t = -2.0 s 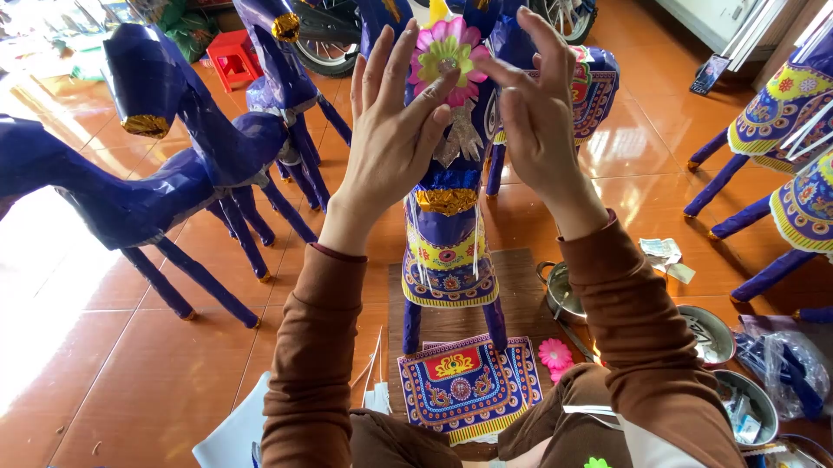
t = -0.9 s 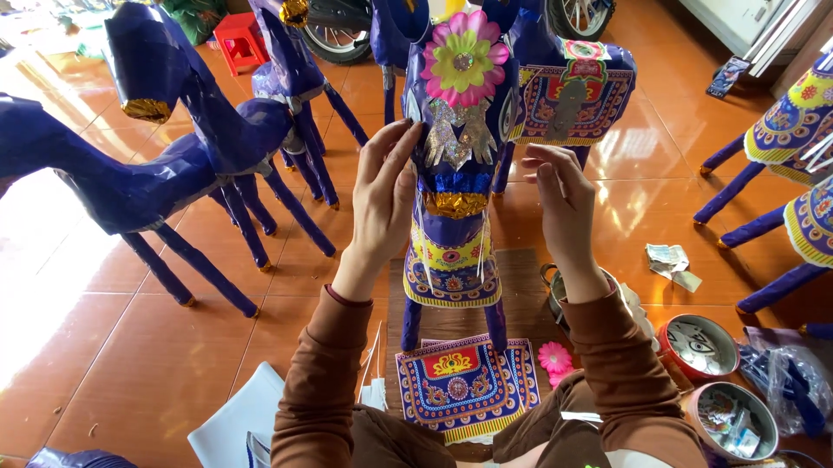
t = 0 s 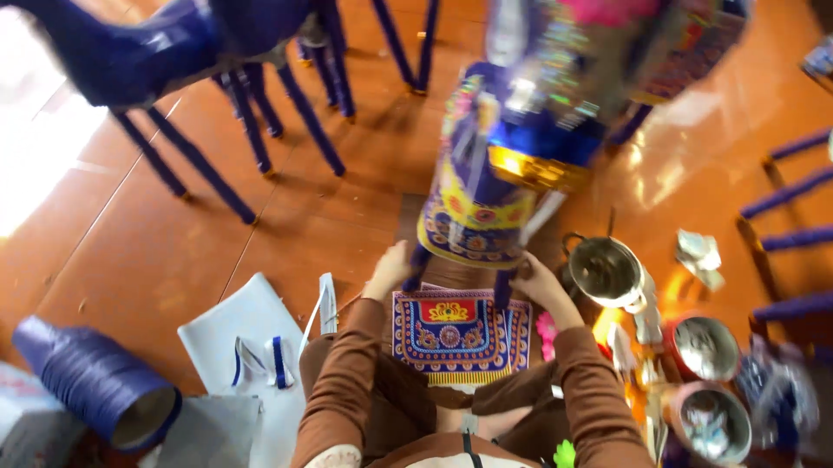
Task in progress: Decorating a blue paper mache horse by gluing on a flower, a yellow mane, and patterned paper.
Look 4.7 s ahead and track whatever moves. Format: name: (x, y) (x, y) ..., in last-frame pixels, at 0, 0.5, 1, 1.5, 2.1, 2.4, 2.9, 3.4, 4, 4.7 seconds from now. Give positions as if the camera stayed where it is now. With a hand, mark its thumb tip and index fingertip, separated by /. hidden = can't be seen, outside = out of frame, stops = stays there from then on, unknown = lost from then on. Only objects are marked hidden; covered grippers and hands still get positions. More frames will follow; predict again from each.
decorated blue paper horse with pink flower: (508, 162) (501, 168) (498, 171) (493, 161) (367, 153) (195, 210) outside (23, 222) (75, 248) (75, 248)
left hand: (422, 272)/(412, 251) (426, 283)/(419, 253) (414, 238)/(413, 247) (420, 279)/(419, 250) (362, 288)/(348, 267) (228, 340)/(212, 320) (124, 307)/(99, 305) (110, 313)/(84, 314) (184, 320)/(162, 326) (420, 346)/(418, 339)
right hand: (504, 284)/(515, 252) (492, 292)/(501, 273) (494, 291)/(502, 272) (492, 296)/(501, 272) (450, 296)/(460, 259) (416, 312)/(410, 285) (473, 318)/(465, 302) (479, 330)/(475, 318) (477, 372)/(472, 362) (462, 378)/(471, 372)

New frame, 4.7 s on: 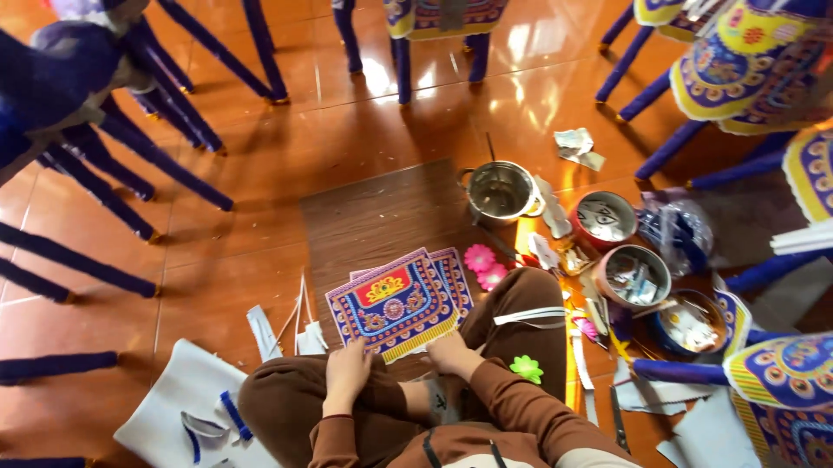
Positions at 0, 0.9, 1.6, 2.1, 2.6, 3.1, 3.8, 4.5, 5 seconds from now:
plain blue paper horse: (72, 78) (72, 78) (72, 78) (30, 84) (21, 109) (126, 191) (350, 182) (340, 166) (347, 160)
left hand: (367, 354)/(364, 348) (309, 311)/(309, 303) (161, 207)/(141, 204) (146, 146)/(105, 161) (131, 159)/(108, 179) (172, 279)/(170, 273) (327, 272)/(307, 255) (320, 258)/(307, 258) (325, 250)/(313, 252)
right hand: (425, 361)/(432, 352) (426, 360)/(430, 360) (369, 359)/(376, 353) unknown

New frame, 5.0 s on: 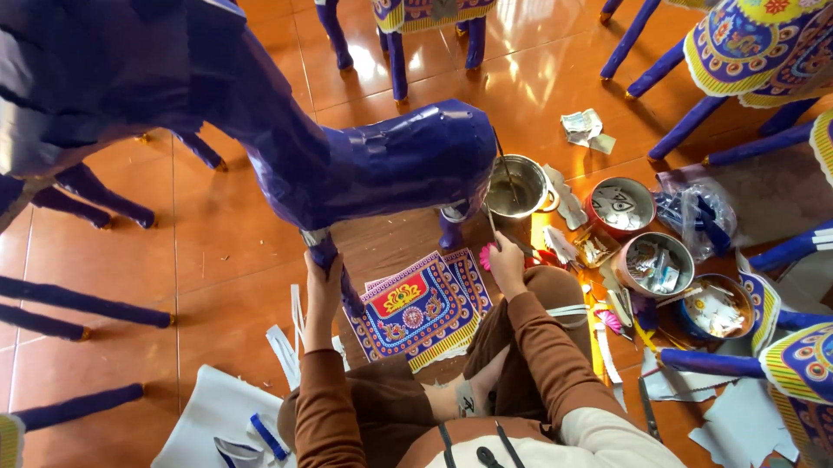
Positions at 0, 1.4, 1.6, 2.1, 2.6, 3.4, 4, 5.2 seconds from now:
plain blue paper horse: (358, 166) (335, 189) (331, 189) (342, 181) (356, 171) (355, 170) (360, 171) (363, 171)
wooden glue brush: (492, 218) (274, 133) (274, 160) (354, 245) (496, 210) (463, 216) (387, 239) (495, 210)
right hand: (489, 248)/(494, 233) (336, 179)/(333, 180) (335, 188)/(332, 193) (395, 265)/(387, 259) (486, 248)/(488, 242) (455, 250)/(454, 247) (400, 267)/(396, 263) (495, 233)/(488, 229)

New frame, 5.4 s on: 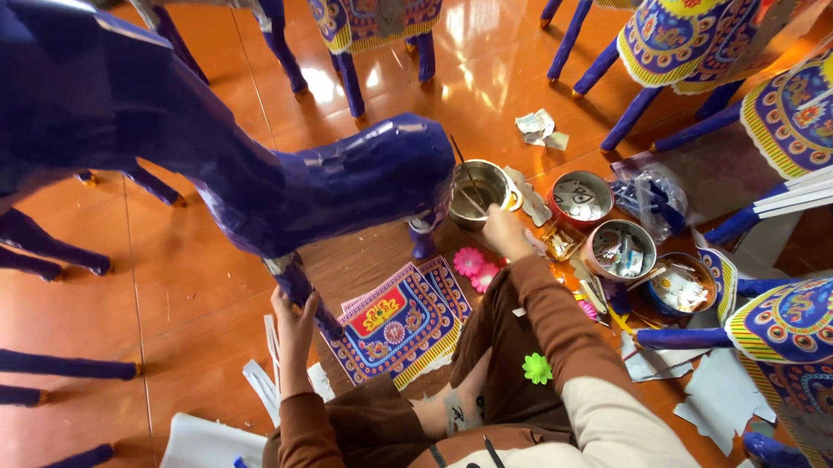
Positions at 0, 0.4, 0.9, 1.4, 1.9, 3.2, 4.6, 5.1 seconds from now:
plain blue paper horse: (312, 189) (297, 208) stops
wooden glue brush: (471, 202) (486, 203) (493, 234) (394, 321) (411, 341) (483, 221) stops
white paper strip tassel: (519, 312) (519, 312) (519, 312) (519, 312) (519, 312) (515, 312) (60, 261) (98, 253)
left hand: (316, 293)/(299, 286) (372, 370)/(366, 364) (397, 380)/(382, 360) (400, 379)/(386, 362) (397, 385)/(386, 363) (389, 372)/(381, 361) (33, 203)/outside (28, 160)/outside
right hand: (490, 219)/(490, 217) (506, 209)/(500, 212) (509, 258)/(502, 249) (424, 328)/(414, 320) (439, 344)/(430, 338) (501, 280)/(506, 277) outside/(15, 202) outside/(28, 177)

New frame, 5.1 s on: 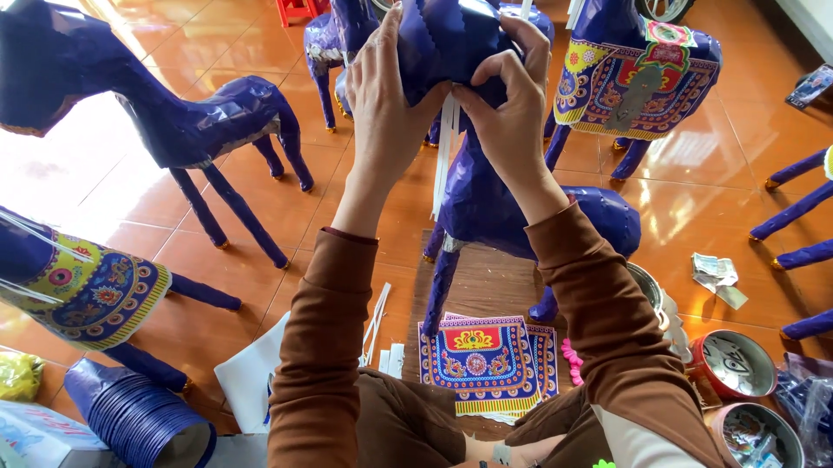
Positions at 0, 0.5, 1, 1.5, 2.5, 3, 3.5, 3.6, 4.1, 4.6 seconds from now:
colorful dragon paper cutout: hidden hidden hidden hidden (746, 370) (600, 279) (570, 312) (544, 321) (473, 320) (462, 278)
left hand: (448, 87)/(397, 17) (449, 85)/(394, 17) (435, 246)/(422, 232) (497, 427)/(496, 411) (491, 428)/(490, 415) (492, 426)/(493, 421) (501, 360)/(502, 347) (509, 342)/(510, 321) (476, 320)/(472, 322) (457, 280)/(445, 280)
right hand: (449, 90)/(476, 94) (475, 83)/(492, 77) (627, 331)/(625, 328) (740, 435)/(734, 437) (728, 367)/(735, 374) (586, 281)/(590, 280) (578, 314)/(579, 313) (559, 319)/(558, 316) (476, 333)/(478, 305) (472, 284)/(472, 280)

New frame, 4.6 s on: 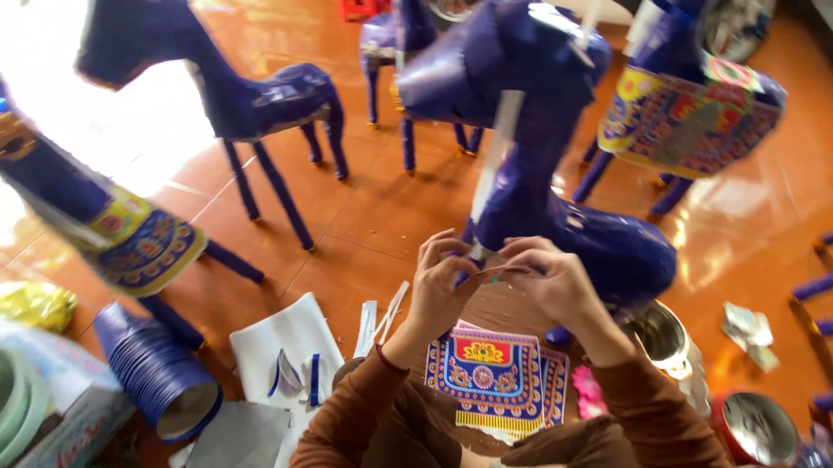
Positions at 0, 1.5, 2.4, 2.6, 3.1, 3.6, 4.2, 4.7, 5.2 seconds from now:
colorful dragon paper cutout: (495, 272) (525, 90) hidden hidden hidden hidden hidden (531, 90) (531, 90)
stack of gold foil papers: hidden hidden outside outside outside (304, 410) (439, 366) hidden hidden
single gold foil paper piece: hidden hidden hidden hidden hidden hidden hidden (442, 405) (520, 368)
left hand: (490, 273)/(478, 271) (509, 114)/(472, 11) unknown
right hand: (504, 280)/(505, 276) (529, 93)/(561, 91) (691, 240)/(676, 223) (589, 335)/(589, 333) (505, 360)/(503, 356) (462, 394)/(459, 392) (451, 351)/(448, 348) (479, 427)/(471, 422) (535, 351)/(539, 334)

